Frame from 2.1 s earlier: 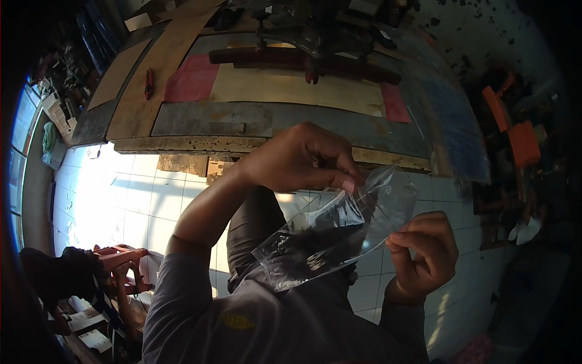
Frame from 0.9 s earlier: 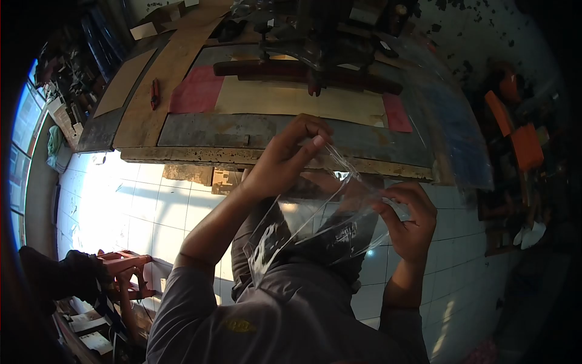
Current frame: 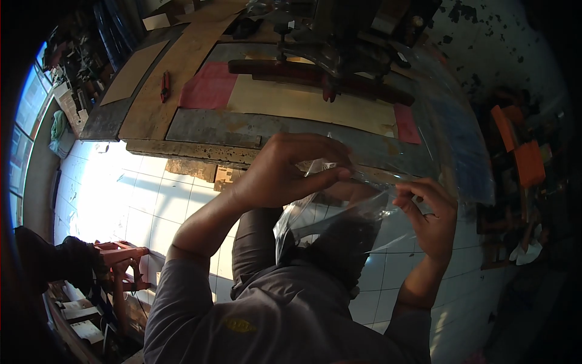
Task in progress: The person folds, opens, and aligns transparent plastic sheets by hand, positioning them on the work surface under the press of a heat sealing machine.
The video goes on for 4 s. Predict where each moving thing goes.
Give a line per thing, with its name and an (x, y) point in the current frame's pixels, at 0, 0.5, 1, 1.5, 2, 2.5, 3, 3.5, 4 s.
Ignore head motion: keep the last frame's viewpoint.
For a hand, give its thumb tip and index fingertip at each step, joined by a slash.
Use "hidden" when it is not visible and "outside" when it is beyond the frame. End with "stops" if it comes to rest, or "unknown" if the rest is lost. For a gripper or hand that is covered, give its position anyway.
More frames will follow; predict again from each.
transparent plastic sleeve: (338, 211) (325, 210) (371, 85) (371, 100) (363, 89) stops
left hand: (342, 176)/(343, 167) (294, 114)/(291, 117) (259, 101)/(271, 85) (281, 131)/(278, 126) (286, 126)/(281, 113) (291, 135)/(285, 107) (288, 135)/(286, 107) (118, 185)/(86, 219) (111, 190)/(93, 214)
right hand: (395, 202)/(401, 186) (411, 173)/(408, 172) (387, 114)/(374, 121) (405, 184)/(410, 142) (398, 147)/(398, 122) (390, 159)/(400, 143) (387, 161)/(392, 147) (390, 150)/(410, 120) (386, 149)/(400, 121)

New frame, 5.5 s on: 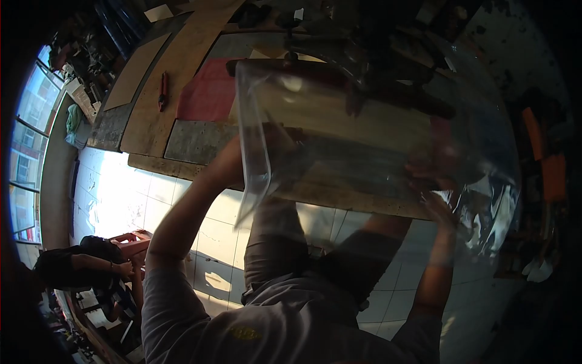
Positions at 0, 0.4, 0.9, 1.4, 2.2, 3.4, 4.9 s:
transparent plastic sleeve: (373, 155) (357, 214) (354, 199) (349, 157) (349, 146) (356, 168) (352, 212)
left hand: (282, 161)/(291, 145) (284, 160)/(295, 147) (285, 153)/(287, 146) (278, 110)/(286, 99) (281, 110)/(295, 93) (295, 118)/(307, 98) (306, 132)/(295, 103)
right hand: (422, 181)/(417, 177) (410, 182)/(414, 178) (424, 173)/(423, 171) (404, 132)/(404, 124) (406, 131)/(408, 122) (399, 142)/(393, 117) (442, 158)/(438, 154)

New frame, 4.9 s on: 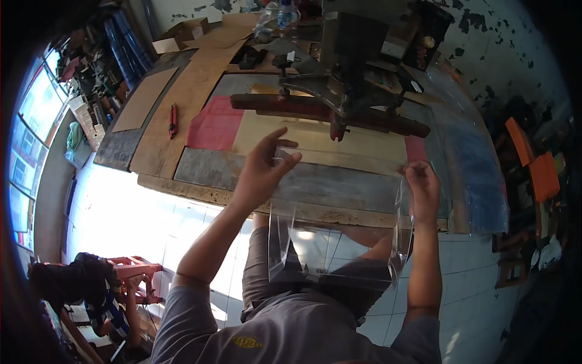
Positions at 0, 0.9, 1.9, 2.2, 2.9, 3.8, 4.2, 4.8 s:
transparent plastic sleeve: (338, 223) (359, 229) (336, 222) (329, 212) (338, 210) (332, 196) stops
left hand: (297, 156)/(288, 134) (297, 179)/(299, 175) (264, 145)/(268, 144) (265, 139)/(266, 138) (279, 142)/(276, 140) (272, 136)/(283, 126) (273, 133)/(286, 122) (272, 135)/(282, 125)
right hand: (411, 169)/(408, 167) (461, 190)/(455, 187) (440, 181)/(429, 175) (411, 169)/(403, 161) (386, 149)/(388, 147) (390, 158)/(382, 141) stops

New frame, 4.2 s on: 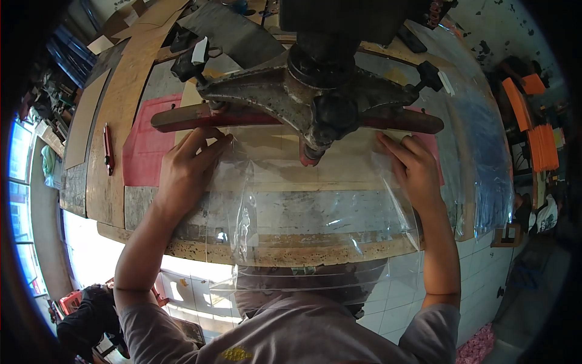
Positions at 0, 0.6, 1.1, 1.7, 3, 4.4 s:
left hand: (215, 157)/(229, 137) (214, 160)/(226, 143) (214, 163)/(224, 144) (214, 163)/(223, 144) (212, 165)/(221, 149) (174, 253)/(151, 241)
right hand: (394, 158)/(383, 136) (395, 157)/(382, 136) (397, 155)/(382, 135) (395, 155)/(383, 135) (394, 157)/(386, 144) (396, 266)/(433, 238)

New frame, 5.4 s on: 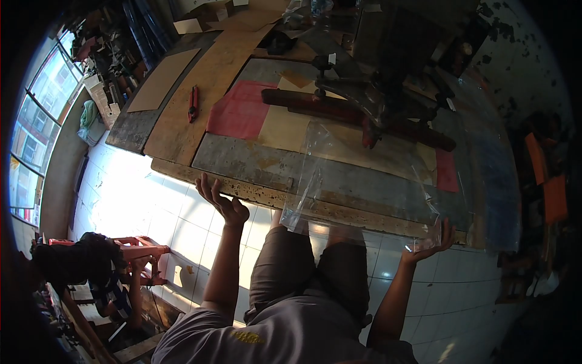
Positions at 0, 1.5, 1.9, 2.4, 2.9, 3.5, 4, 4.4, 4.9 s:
transparent plastic sleeve: (364, 187) (364, 187) (358, 191) (369, 223) (368, 227) (108, 196) (77, 225) hidden hidden
right hand: (417, 239)/(450, 225) (426, 206)/(436, 180) (422, 205)/(422, 192) (423, 258)/(425, 256) (422, 262)/(425, 256) (416, 228)/(421, 218) (413, 232)/(417, 220) (414, 233)/(418, 220) (489, 215)/(501, 207)

